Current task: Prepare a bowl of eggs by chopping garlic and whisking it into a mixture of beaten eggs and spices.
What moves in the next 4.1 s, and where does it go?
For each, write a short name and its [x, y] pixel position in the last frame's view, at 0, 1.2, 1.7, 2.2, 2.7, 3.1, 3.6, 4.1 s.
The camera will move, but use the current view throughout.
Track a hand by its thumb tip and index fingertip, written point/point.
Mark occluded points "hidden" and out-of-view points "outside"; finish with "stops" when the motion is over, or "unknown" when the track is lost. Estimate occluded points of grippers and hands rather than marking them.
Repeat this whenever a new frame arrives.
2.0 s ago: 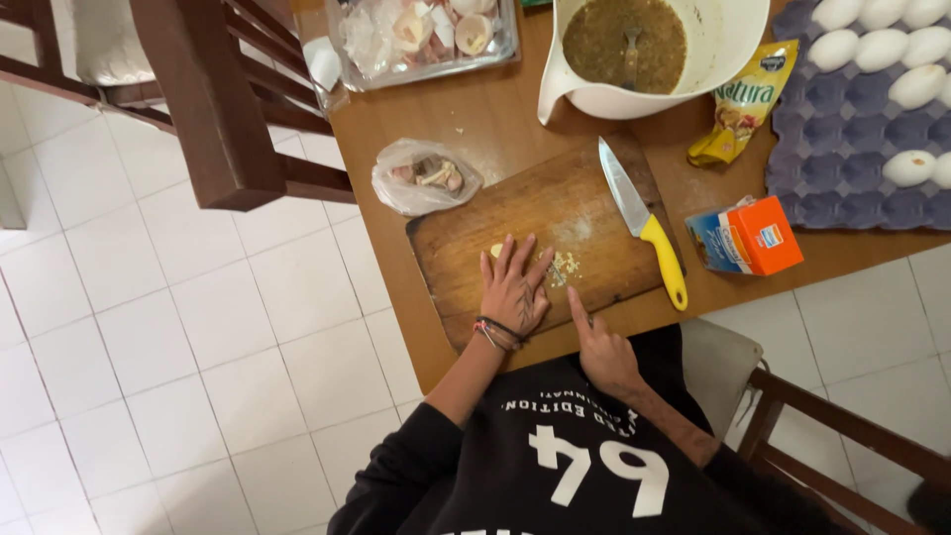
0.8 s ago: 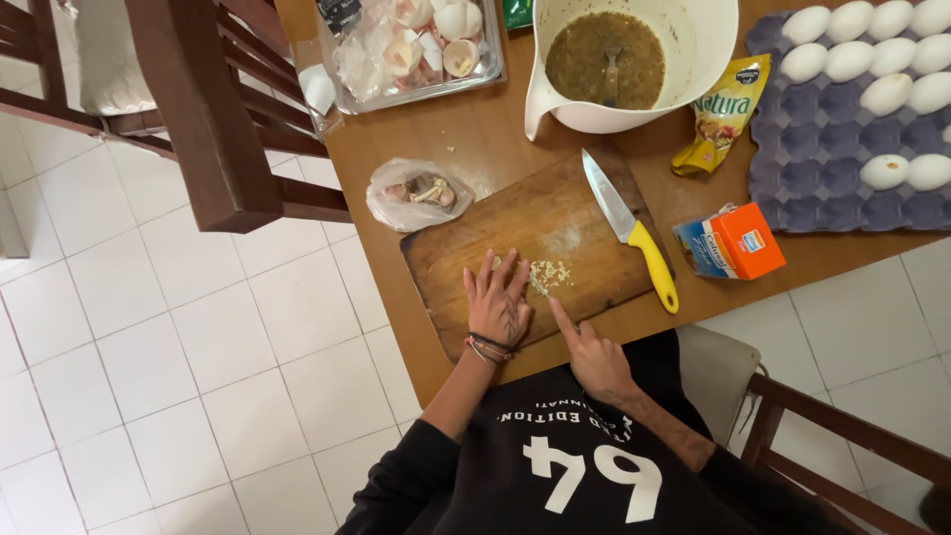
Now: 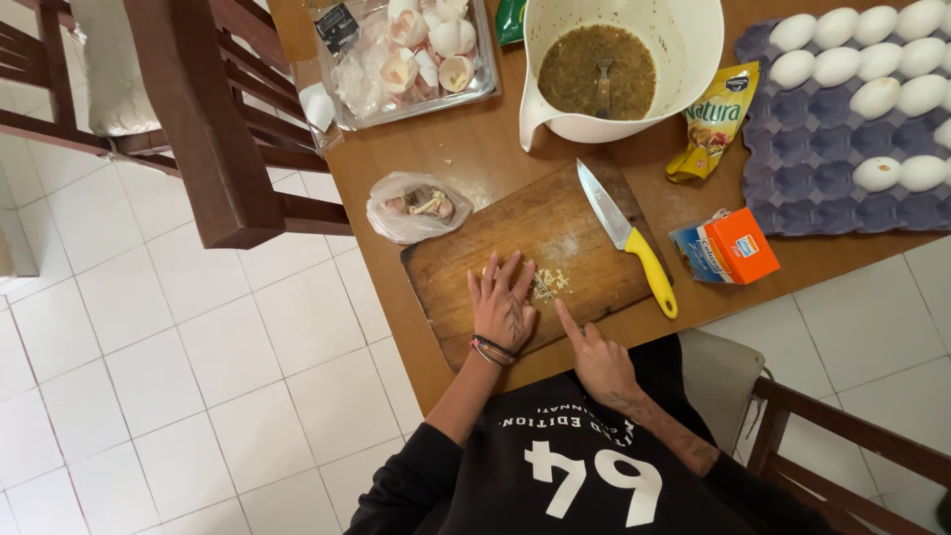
small white-handled knife: [553, 296] [565, 295] [569, 295] [567, 293] [563, 313] [567, 307] [568, 308] [558, 311]
left hand: [525, 305]/[535, 260] [535, 306]/[550, 264] [537, 303]/[553, 261] [539, 304]/[553, 263] [540, 326]/[560, 287] [530, 311]/[544, 269] [537, 326]/[553, 285] [533, 318]/[543, 274]
right hand: [586, 341]/[557, 302] [594, 346]/[569, 304] [596, 340]/[573, 299] [596, 340]/[572, 299] [576, 335]/[564, 308] [590, 341]/[577, 314] [599, 343]/[569, 313] [597, 352]/[571, 326]

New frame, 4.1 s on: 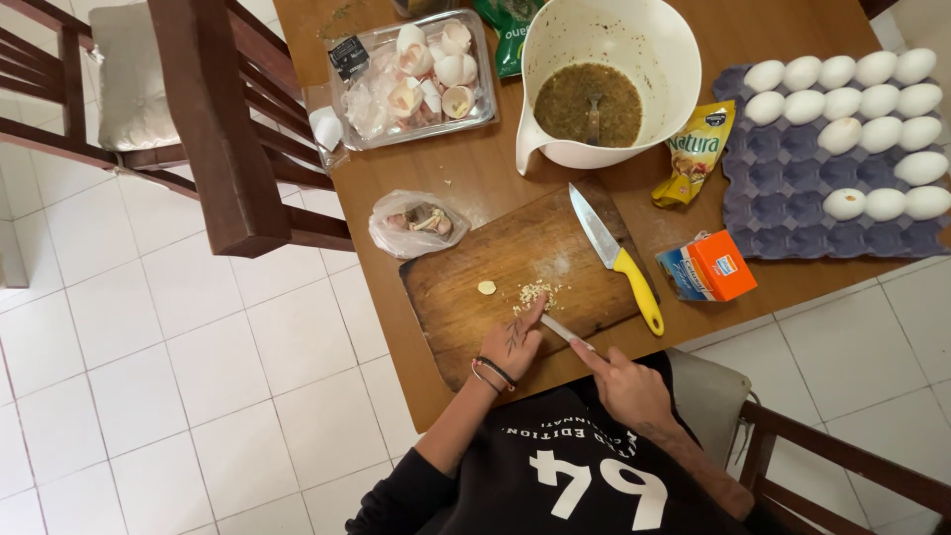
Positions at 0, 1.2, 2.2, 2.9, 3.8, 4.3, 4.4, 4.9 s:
small white-handled knife: [560, 330] [551, 314] [566, 327] [568, 323] [579, 327] [561, 328] [564, 329] [553, 322]
peeled garlic clove: [486, 287] [501, 325] [504, 321] [504, 321] [508, 319] stops
left hand: [536, 336]/[546, 294] [510, 331]/[499, 329] [540, 350]/[563, 316] [541, 348]/[563, 312] [506, 319]/[502, 305] [527, 321]/[536, 297] [526, 316]/[540, 295] [504, 321]/[513, 270]
right hand: [599, 370]/[573, 344] [573, 346]/[553, 319] [587, 347]/[575, 332] [598, 356]/[582, 331] [608, 359]/[594, 335] [617, 363]/[579, 334] [615, 364]/[579, 337] [592, 359]/[566, 332]

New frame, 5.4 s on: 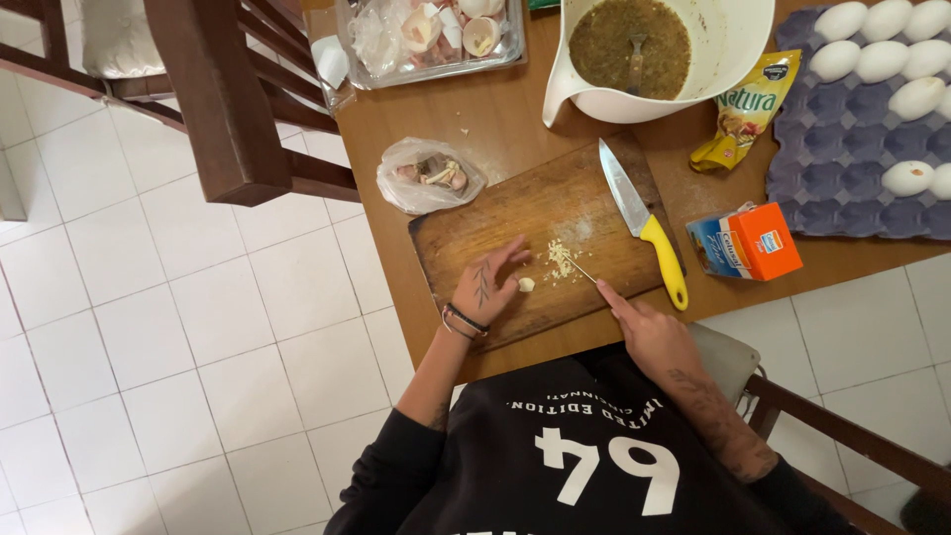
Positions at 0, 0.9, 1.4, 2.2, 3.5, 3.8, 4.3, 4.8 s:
small white-handled knife: [590, 278] [556, 287] [558, 286] [551, 287] [545, 290] stops
left hand: [513, 279]/[522, 231] [531, 289]/[530, 281] [532, 289]/[530, 280] [533, 287]/[529, 280] [532, 292]/[525, 281] stops
right hand: [621, 317]/[598, 284] [617, 312]/[566, 291] [623, 311]/[570, 286] [608, 312]/[558, 288] [600, 310]/[552, 292] stops

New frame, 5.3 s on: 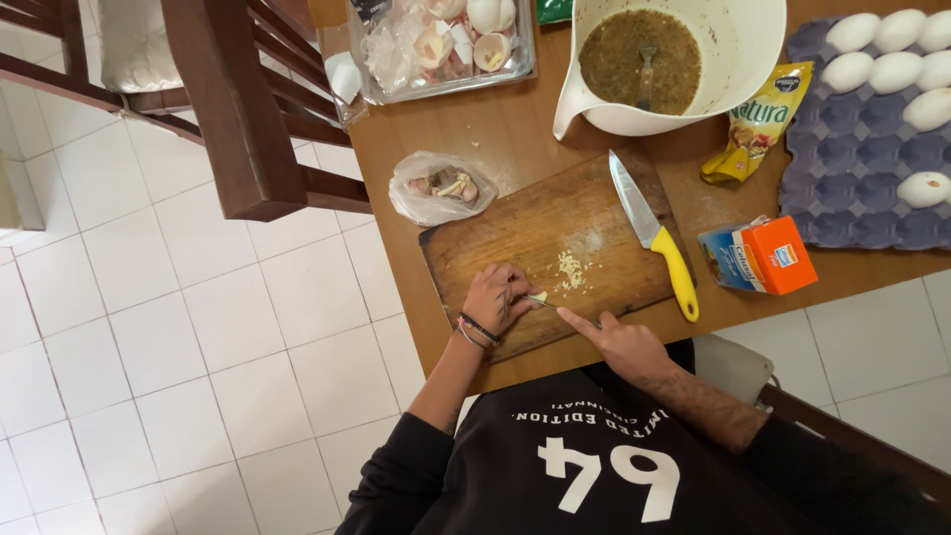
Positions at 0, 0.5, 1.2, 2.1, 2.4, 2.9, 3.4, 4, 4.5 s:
peeled garlic clove: [538, 297] [538, 297] [538, 299] [532, 283] [537, 281] [544, 278] stops
left hand: [541, 306]/[536, 293] [540, 306]/[535, 292] [540, 309]/[533, 296] [538, 287]/[528, 286] [539, 285]/[532, 281] [546, 287]/[547, 283] stops
right hand: [609, 330]/[560, 308] [610, 331]/[560, 309] [609, 333]/[561, 312] [595, 357]/[567, 312] [587, 355]/[561, 311] [592, 354]/[567, 310] [593, 356]/[571, 311] [597, 361]/[577, 317] [584, 345]/[561, 301]

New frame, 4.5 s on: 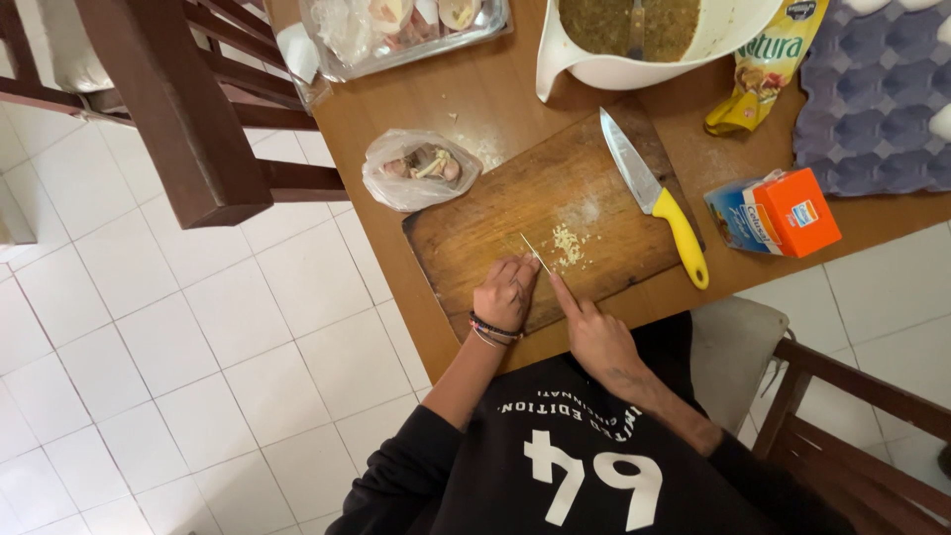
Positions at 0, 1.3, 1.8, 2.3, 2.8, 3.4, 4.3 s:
small white-handled knife: [544, 265] [537, 259] [560, 282] [539, 261] [536, 256] [553, 270] [540, 260]
right hand: [581, 320]/[553, 276] [571, 318]/[548, 270] [594, 341]/[570, 292] [576, 319]/[548, 271] [572, 314]/[548, 268] [588, 331]/[564, 282] [576, 314]/[550, 269]

